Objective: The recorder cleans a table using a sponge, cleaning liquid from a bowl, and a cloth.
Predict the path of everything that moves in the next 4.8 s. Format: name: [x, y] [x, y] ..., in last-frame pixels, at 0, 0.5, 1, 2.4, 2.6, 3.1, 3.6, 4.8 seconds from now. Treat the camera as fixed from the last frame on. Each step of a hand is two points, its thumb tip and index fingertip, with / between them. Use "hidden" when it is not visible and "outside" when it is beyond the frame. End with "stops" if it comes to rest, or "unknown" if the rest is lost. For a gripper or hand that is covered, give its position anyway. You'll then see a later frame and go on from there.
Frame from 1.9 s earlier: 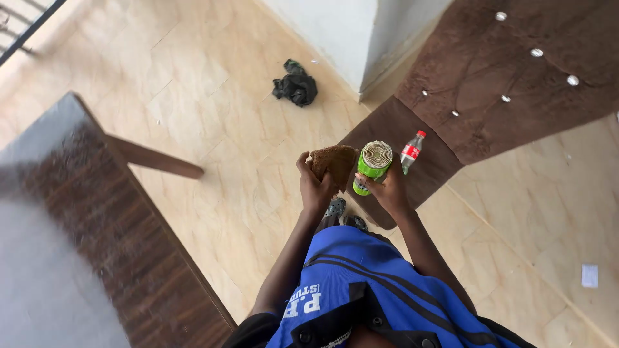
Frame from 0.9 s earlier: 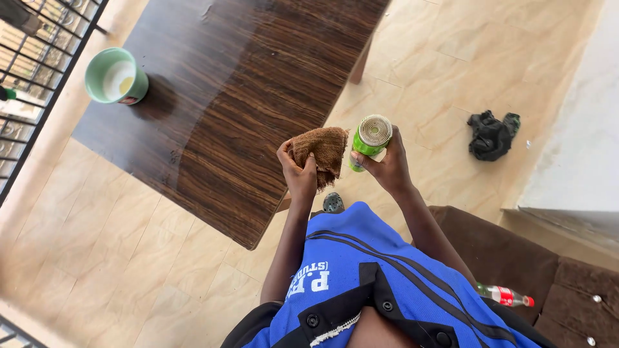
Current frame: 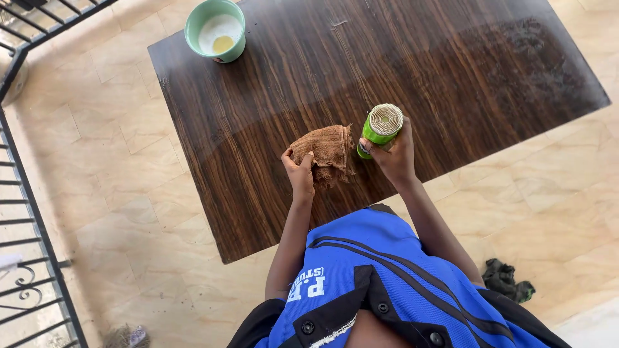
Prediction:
green spray can: [372, 141] [373, 131] [376, 132] [376, 129] [375, 130] [378, 131] [360, 117] [373, 132]
green cap with brush top: [384, 123] [385, 108] [390, 111] [392, 98] [391, 98] [399, 101] [434, 68] [410, 147]
left hand: [308, 152]/[294, 146] [320, 157]/[299, 158] [325, 165]/[305, 157] [396, 125]/[377, 102] [396, 127]/[377, 102] [403, 132]/[382, 103] [385, 124]/[370, 95] [368, 160]/[348, 135]
right hand: [361, 140]/[384, 117] [366, 133]/[388, 101] [387, 141]/[406, 108] [373, 122]/[392, 87] [374, 124]/[388, 86] [387, 130]/[391, 90] [425, 109]/[415, 63] [402, 154]/[415, 130]

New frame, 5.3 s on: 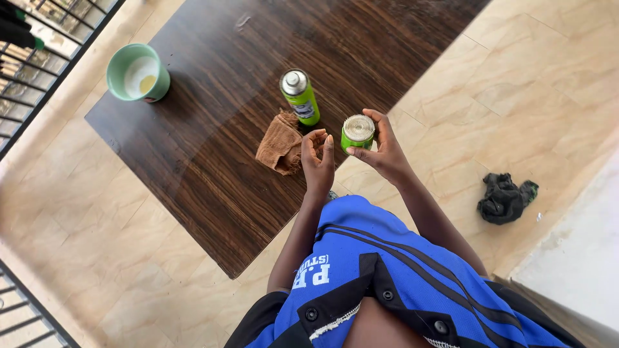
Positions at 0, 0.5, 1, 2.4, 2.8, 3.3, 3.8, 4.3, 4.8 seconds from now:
green cap with brush top: [358, 134] [454, 205] [543, 315] outside outside outside outside hidden hidden
left hand: [331, 139]/[324, 131] [424, 202]/[421, 191] [526, 273]/[526, 262] outside outside outside [532, 224]/[530, 210] [440, 116]/[435, 108] [394, 78]/[390, 74]
right hand: [349, 151]/[364, 112] [454, 230]/[482, 203] [559, 337]/[608, 347] outside outside outside [543, 250]/[565, 244] [455, 126]/[459, 110] [410, 67]/[407, 54]

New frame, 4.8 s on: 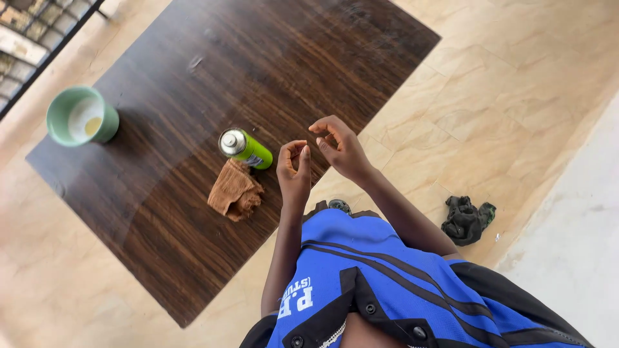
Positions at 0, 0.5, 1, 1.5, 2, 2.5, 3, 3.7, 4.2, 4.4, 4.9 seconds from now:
brown cloth: [235, 190] [235, 190] [235, 190] [235, 190] [235, 190] [236, 188] [229, 179] [205, 157] [195, 157] [193, 151] [192, 152]
green spray can: [248, 151] [248, 151] [247, 149] [245, 156] [237, 156] [227, 157] [237, 158] [228, 152] [241, 149] [240, 153] [248, 146]
left hand: [307, 149]/[304, 143] [244, 156]/[234, 147] [227, 154]/[202, 144] [231, 159]/[207, 140] [214, 167]/[201, 161] [218, 188]/[196, 193] [214, 187]/[206, 193] [197, 170]/[188, 164] [190, 175]/[185, 167] [189, 175]/[189, 166] [189, 183]/[190, 174]
right hand: [319, 141]/[313, 130] [251, 139]/[241, 128] [236, 159]/[226, 130] [234, 166]/[217, 133] [228, 174]/[205, 148] [210, 178]/[194, 149] [207, 176]/[196, 145] [198, 161]/[196, 143] [178, 165]/[191, 152] [173, 169]/[183, 152] [177, 180]/[187, 158]

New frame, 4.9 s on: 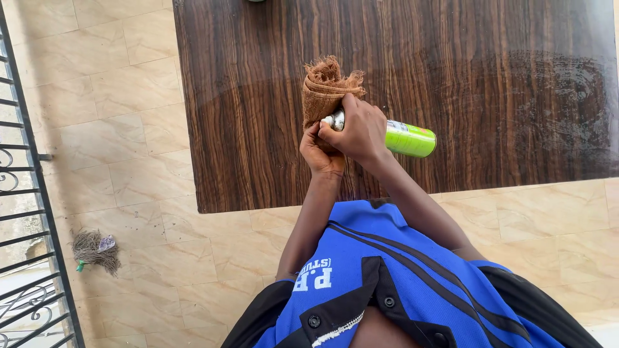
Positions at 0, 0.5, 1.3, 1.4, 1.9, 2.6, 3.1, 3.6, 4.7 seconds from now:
brown cloth: [327, 89] [330, 88] [327, 92] [328, 94] [331, 90] [343, 109] [422, 106] [490, 104] [518, 110]
green spray can: [387, 134] [387, 136] [388, 134] [385, 132] [383, 134] [367, 134] [422, 139] [463, 138] [472, 138]
left hand: [314, 124]/[321, 117] [316, 123]/[323, 120] [315, 127]/[320, 114] [315, 129]/[318, 124] [314, 124]/[319, 119] [327, 122]/[333, 115] [397, 113]/[401, 103] [465, 109]/[464, 102] [490, 112]/[487, 104]
right hand: [321, 125]/[344, 111] [322, 118]/[344, 108] [319, 129]/[341, 116] [319, 133]/[339, 119] [320, 128]/[342, 114] [359, 127]/[370, 119] [482, 124]/[468, 116] [592, 119]/[556, 112] outside/[599, 118]

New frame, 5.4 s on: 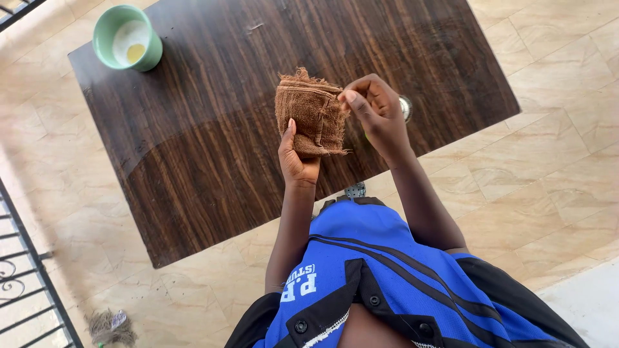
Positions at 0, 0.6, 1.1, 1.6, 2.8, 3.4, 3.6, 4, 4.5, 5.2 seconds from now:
brown cloth: [311, 113] [238, 172] [208, 139] [199, 138] [172, 175] [133, 188] [166, 178] [124, 175] [116, 173] [121, 178]
left hand: [290, 122]/[293, 113] [222, 176]/[233, 168] [188, 184]/[193, 180] [145, 186]/[154, 182] [102, 195]/[106, 189] [90, 203]/[95, 195] [85, 206]/[91, 199] [71, 209]/[76, 202] [77, 209]/[80, 202] [68, 208]/[80, 200]
right hand: [348, 96]/[347, 94] [237, 164]/[239, 154] [205, 157]/[212, 129] [185, 153]/[192, 131] [164, 190]/[168, 168] [130, 213]/[128, 194] [159, 195]/[157, 173] [120, 201]/[111, 181] [114, 192]/[103, 180] [125, 199]/[111, 182]

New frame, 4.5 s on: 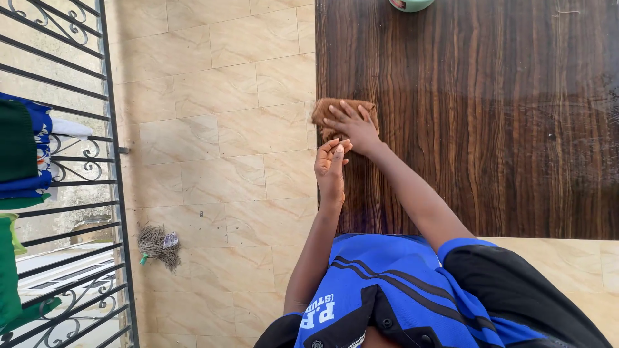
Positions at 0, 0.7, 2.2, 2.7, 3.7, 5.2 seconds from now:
brown cloth: [345, 118] [346, 126] [394, 173] [472, 172] [426, 187] [316, 185]
left hand: [339, 149]/[339, 141] [337, 144]/[342, 139] [376, 158]/[374, 153] [387, 179]/[392, 178] [359, 206]/[364, 204] [317, 203]/[322, 202]
right hand: [333, 138]/[325, 120] [338, 149]/[333, 125] [366, 192]/[381, 166] [451, 183]/[467, 162] [407, 198]/[425, 181] [309, 208]/[308, 186]

